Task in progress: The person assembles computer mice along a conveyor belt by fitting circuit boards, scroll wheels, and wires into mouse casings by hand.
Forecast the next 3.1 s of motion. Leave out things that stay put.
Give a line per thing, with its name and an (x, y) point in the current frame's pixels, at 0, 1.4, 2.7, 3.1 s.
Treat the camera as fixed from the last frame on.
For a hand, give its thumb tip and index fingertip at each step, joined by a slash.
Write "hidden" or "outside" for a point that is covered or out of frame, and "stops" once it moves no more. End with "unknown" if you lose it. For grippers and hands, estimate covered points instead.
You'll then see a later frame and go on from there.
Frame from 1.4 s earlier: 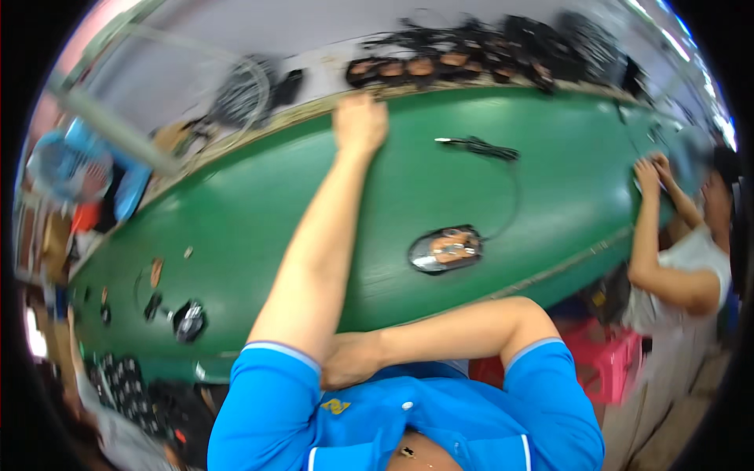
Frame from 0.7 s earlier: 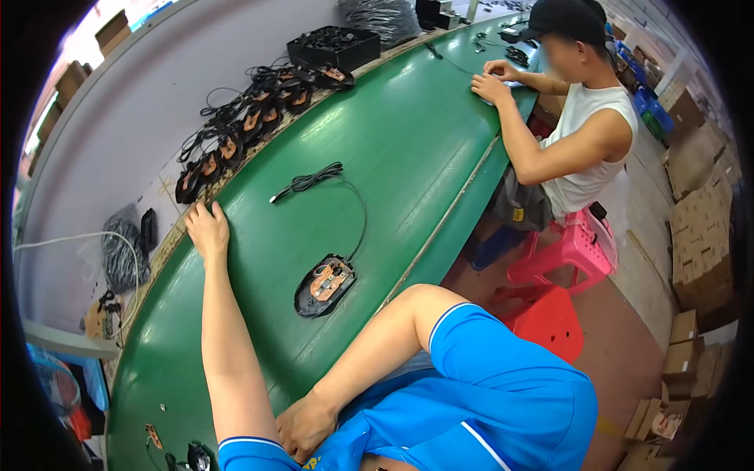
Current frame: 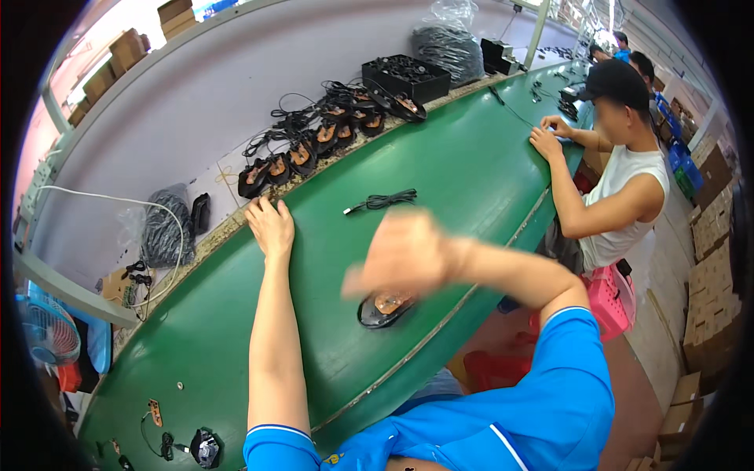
open black mouse with circuit board and cable: (404, 106) (404, 106) (359, 42) (389, 30)
left hand: (279, 206)/(265, 201) (283, 213)/(268, 200) (287, 215)/(271, 201) (301, 204)/(286, 189)
right hand: (365, 277)/(346, 283) (398, 104)/(405, 106) (351, 38)/(366, 31) (388, 24)/(392, 13)

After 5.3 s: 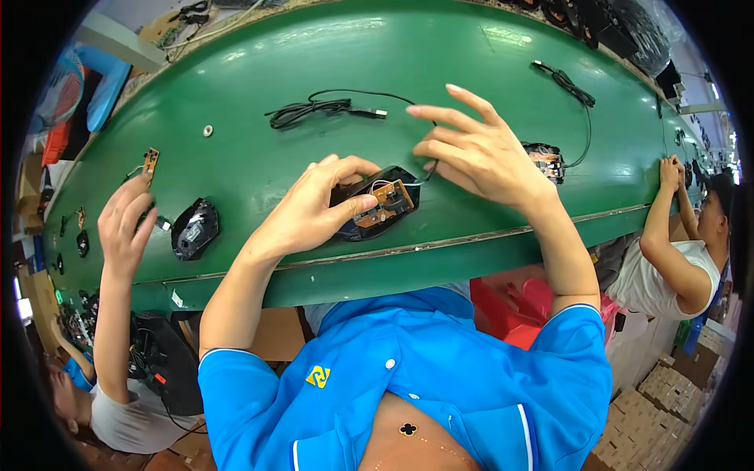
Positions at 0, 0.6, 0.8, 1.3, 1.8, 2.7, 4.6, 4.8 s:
open black mouse with circuit board and cable: (375, 204) (379, 197) (382, 197) (382, 198) (386, 198) (394, 198) (387, 192) (387, 192)
left hand: (368, 208)/(369, 181) (381, 210)/(383, 169) (383, 217)/(391, 175) (381, 220)/(392, 180) (383, 221)/(395, 178) (399, 219)/(402, 183) (383, 215)/(395, 176) (381, 213)/(394, 174)
right hand: (436, 168)/(415, 156) (442, 190)/(438, 182) (436, 190)/(434, 183) (431, 187)/(431, 184) (430, 191)/(435, 187) (427, 215)/(415, 176) (433, 174)/(434, 170) (432, 180)/(433, 176)

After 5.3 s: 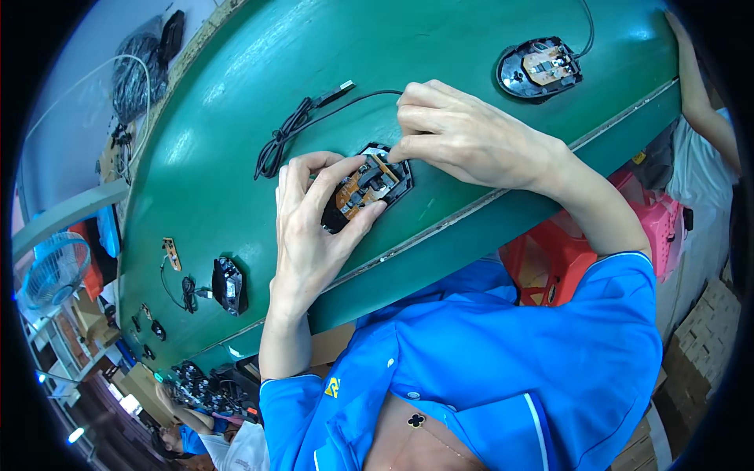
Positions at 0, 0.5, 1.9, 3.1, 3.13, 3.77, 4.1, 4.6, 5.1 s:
open black mouse with circuit board and cable: (364, 187) (356, 187) (355, 199) (355, 191) (359, 187) (361, 178) (365, 174) (372, 107) (418, 82)
left hand: (372, 210)/(360, 165) (367, 204)/(354, 162) (365, 213)/(355, 189) (346, 213)/(334, 174) (349, 209)/(337, 170) (368, 209)/(358, 175) (368, 209)/(358, 176) (397, 132)/(360, 110) (446, 115)/(405, 86)
right hand: (409, 155)/(407, 152) (405, 151)/(402, 150) (378, 207)/(348, 183) (389, 189)/(360, 172) (391, 184)/(363, 166) (357, 95)/(333, 78) (349, 73)/(332, 65) outside (434, 35)/(420, 20)

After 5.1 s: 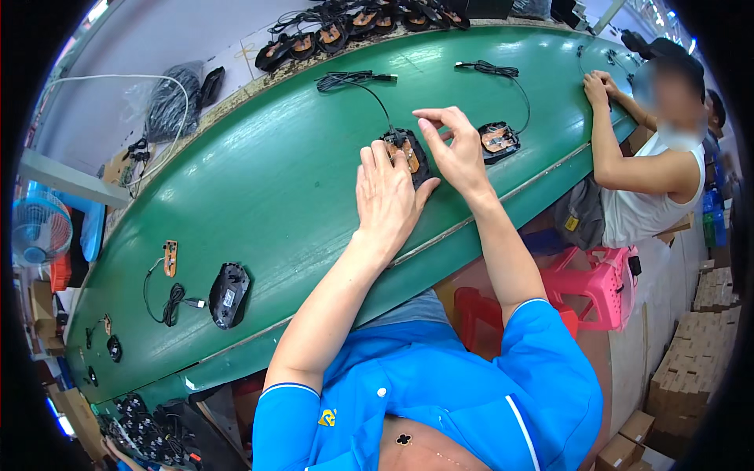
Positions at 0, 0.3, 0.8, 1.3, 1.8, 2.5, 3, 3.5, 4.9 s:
black mouse bottom casing: (230, 294) (230, 294) (230, 294) (230, 294) (230, 294) (245, 286) (249, 268) (249, 267) (248, 256)
orange circuit board with USB cable: (170, 258) (170, 258) (170, 258) (170, 258) (170, 258) (170, 258) (170, 258) (179, 249) (269, 289)
left hand: (422, 183)/(398, 162) (407, 171)/(395, 151) (404, 174)/(403, 155) (401, 171)/(400, 153) (357, 179)/(358, 152) (253, 312)/(215, 286) (241, 270)/(217, 228) (184, 251)/(174, 237) (284, 319)/(270, 273)
right hand: (422, 129)/(415, 120) (413, 141)/(404, 133) (410, 122)/(406, 127) (409, 108)/(407, 120) (456, 88)/(402, 74) (271, 451)/(240, 462) (283, 275)/(251, 251) (282, 281)/(263, 277) (264, 224)/(250, 215)

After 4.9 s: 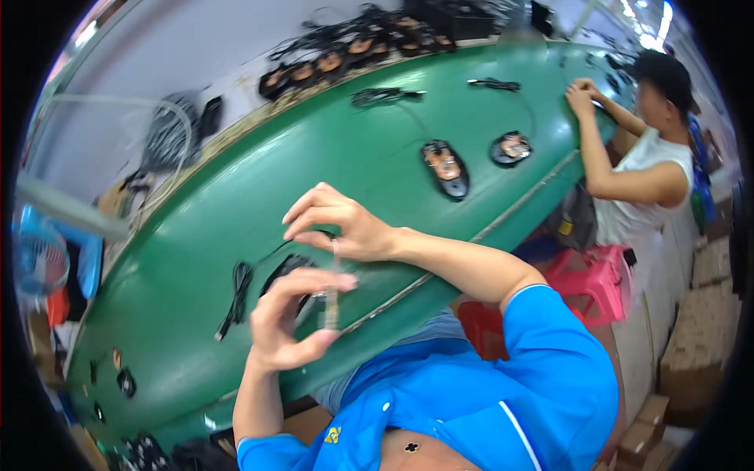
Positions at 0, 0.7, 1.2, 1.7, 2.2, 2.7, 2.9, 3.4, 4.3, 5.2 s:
black mouse bottom casing: (286, 278) (286, 278) (286, 278) (286, 278) (307, 280) (303, 292) (302, 292) (310, 278) (313, 273) (314, 274)
orange circuit board with USB cable: (330, 309) (236, 275) (265, 272) (269, 268) (289, 264) (280, 250) (282, 250) (296, 263) (306, 271) (306, 269)
left hand: (342, 339)/(330, 291) (224, 284)/(233, 243) (256, 295)/(262, 244) (274, 287)/(268, 244) (303, 284)/(284, 247) (293, 265)/(281, 239) (293, 264)/(283, 238) (311, 279)/(297, 246) (315, 290)/(302, 256) (316, 289)/(306, 256)
right hand: (302, 244)/(288, 235) (324, 242)/(323, 236) (335, 266)/(313, 240) (340, 250)/(326, 242) (340, 246)/(332, 242) (312, 284)/(305, 281) (312, 283)/(305, 278) (324, 244)/(319, 239) (340, 241)/(337, 239) (353, 242)/(343, 245)

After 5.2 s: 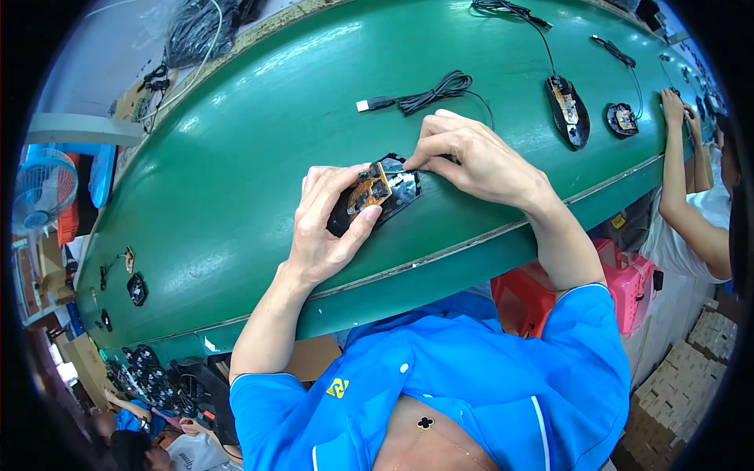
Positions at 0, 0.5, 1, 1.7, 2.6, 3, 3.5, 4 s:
black mouse bottom casing: (376, 194) (375, 194) (375, 195) (374, 197) (371, 192) (371, 180) (373, 178) (377, 177)
orange circuit board with USB cable: (369, 190) (368, 188) (368, 190) (377, 193) (371, 188) (372, 179) (375, 174) (383, 175)
right hand: (429, 164)/(416, 165) (435, 168)/(417, 172) (431, 167)/(415, 170) (425, 179)/(411, 177) (404, 201)/(387, 168) (403, 197)/(392, 165) (406, 194)/(403, 163) (413, 194)/(409, 164)

